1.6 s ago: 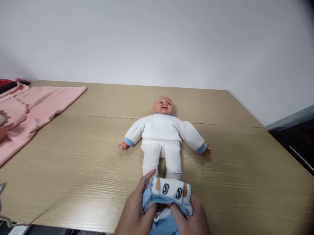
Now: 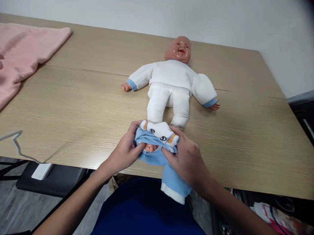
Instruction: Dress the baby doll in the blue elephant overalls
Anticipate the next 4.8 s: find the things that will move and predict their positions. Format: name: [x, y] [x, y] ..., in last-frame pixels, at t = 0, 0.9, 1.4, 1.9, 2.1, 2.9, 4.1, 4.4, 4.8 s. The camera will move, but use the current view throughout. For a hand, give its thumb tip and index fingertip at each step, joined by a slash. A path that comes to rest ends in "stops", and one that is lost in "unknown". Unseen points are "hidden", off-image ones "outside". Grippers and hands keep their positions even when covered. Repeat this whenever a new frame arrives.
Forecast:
blue elephant overalls: [162, 147] [167, 142] [172, 141] [169, 131] [169, 132] [180, 138] [193, 133] [196, 127] [196, 127]
baby doll: [171, 85] [170, 84] [171, 84] [169, 87] [169, 87] [179, 86] stops
left hand: [144, 139]/[147, 125] [147, 134]/[151, 121] [150, 132]/[152, 126] [147, 112]/[144, 117] [149, 112]/[145, 115] [195, 129]/[186, 125] [191, 131]/[192, 134] [199, 146]/[208, 134] [191, 143]/[186, 142]
right hand: [167, 144]/[162, 129] [172, 137]/[166, 131] [173, 129]/[171, 129] [174, 120]/[183, 126] [182, 129]/[180, 129] [195, 142]/[197, 138] [207, 143]/[201, 136] [201, 126]/[191, 120] [197, 145]/[195, 138]

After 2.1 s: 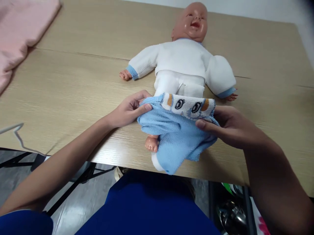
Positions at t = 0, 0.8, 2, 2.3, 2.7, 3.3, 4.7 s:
blue elephant overalls: [178, 127] [191, 136] [208, 130] [214, 124] [212, 123] [202, 137] [203, 126]
baby doll: [181, 72] [196, 69] [196, 69] [196, 69] [196, 69] [196, 69] [194, 74]
left hand: [154, 105]/[150, 108] [214, 126]/[199, 121] [207, 129]/[206, 130] [221, 150]/[229, 132] [206, 143]/[199, 140] [192, 141]/[193, 131] [203, 143]/[201, 132]
right hand: [194, 125]/[191, 124] [209, 140]/[211, 135] [226, 144]/[217, 134] [220, 122]/[205, 114] [211, 144]/[208, 135] [209, 143]/[206, 141] unknown

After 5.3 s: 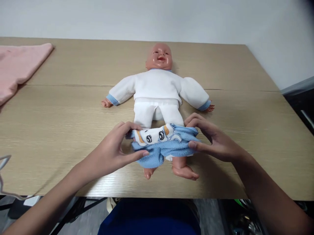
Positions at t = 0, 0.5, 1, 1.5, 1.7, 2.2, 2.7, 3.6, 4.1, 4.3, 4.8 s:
blue elephant overalls: [164, 144] [160, 130] [160, 120] [161, 116] [161, 114] [163, 118] [166, 119] [162, 118] [157, 116] [158, 119] [158, 121]
baby doll: [157, 97] [156, 97] [159, 101] [160, 99] [160, 100] [161, 101] [163, 105] [160, 105] stops
left hand: [149, 151]/[145, 133] [138, 118]/[136, 117] [145, 102]/[141, 102] [146, 95]/[138, 99] [146, 92]/[141, 98] [141, 123]/[144, 109] [140, 114]/[139, 110] [136, 99]/[136, 105] [140, 87]/[136, 95] [139, 94]/[135, 100] [135, 116]/[135, 108]
right hand: [185, 143]/[188, 137] [169, 120]/[175, 117] [175, 99]/[178, 101] [174, 95]/[179, 98] [177, 96]/[179, 100] [182, 123]/[182, 117] [186, 107]/[183, 113] [185, 103]/[187, 106] [171, 87]/[172, 94] [171, 92]/[173, 100] [180, 114]/[179, 111]

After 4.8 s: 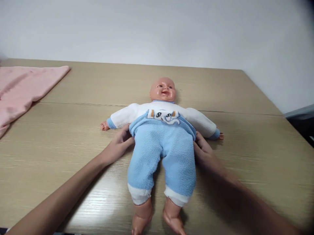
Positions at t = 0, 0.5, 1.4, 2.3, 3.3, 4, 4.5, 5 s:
left hand: [140, 139]/[140, 130] [140, 126]/[141, 125] [135, 120]/[135, 124] [132, 131]/[131, 127] [130, 109]/[128, 112] [140, 107]/[137, 106] [139, 103]/[142, 108] [135, 128]/[136, 109]
right hand: [185, 139]/[184, 135] [188, 127]/[189, 134] [191, 116]/[190, 115] [129, 114]/[122, 115] [137, 108]/[138, 111] [137, 103]/[139, 107] [146, 103]/[148, 102] [152, 102]/[147, 102]

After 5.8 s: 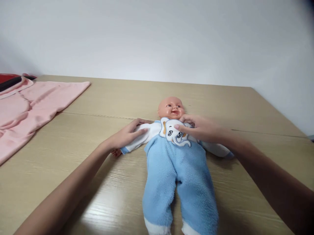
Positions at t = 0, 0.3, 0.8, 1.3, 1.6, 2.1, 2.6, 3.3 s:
left hand: [150, 129]/[150, 124] [156, 124]/[157, 126] [164, 120]/[163, 121] [168, 120]/[169, 121] [160, 121]/[159, 120] [206, 139]/[203, 127] [207, 141]/[205, 136] [219, 150]/[222, 148]
right hand: [173, 125]/[178, 128] [192, 141]/[194, 142] [200, 132]/[201, 130] [202, 134]/[201, 133] [202, 135]/[202, 135] [228, 158]/[226, 147] [224, 160]/[224, 144] [211, 131]/[225, 123]

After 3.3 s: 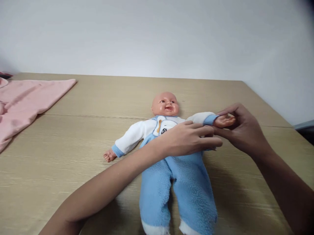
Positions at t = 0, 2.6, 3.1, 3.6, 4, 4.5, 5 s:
blue elephant overalls: [173, 168] [172, 164] [172, 164] [172, 165] [172, 165] [174, 166] [180, 164]
left hand: [213, 146]/[216, 143] [175, 116]/[175, 117] [175, 118]/[177, 118] [180, 117]/[179, 115] [149, 133]/[148, 133] [146, 140]/[140, 144] [143, 142]/[141, 146]
right hand: [205, 127]/[219, 118] [206, 137]/[200, 130] [189, 135]/[184, 124] [191, 136]/[192, 130] [193, 145]/[193, 146] [197, 134]/[197, 138] [203, 132]/[201, 129]

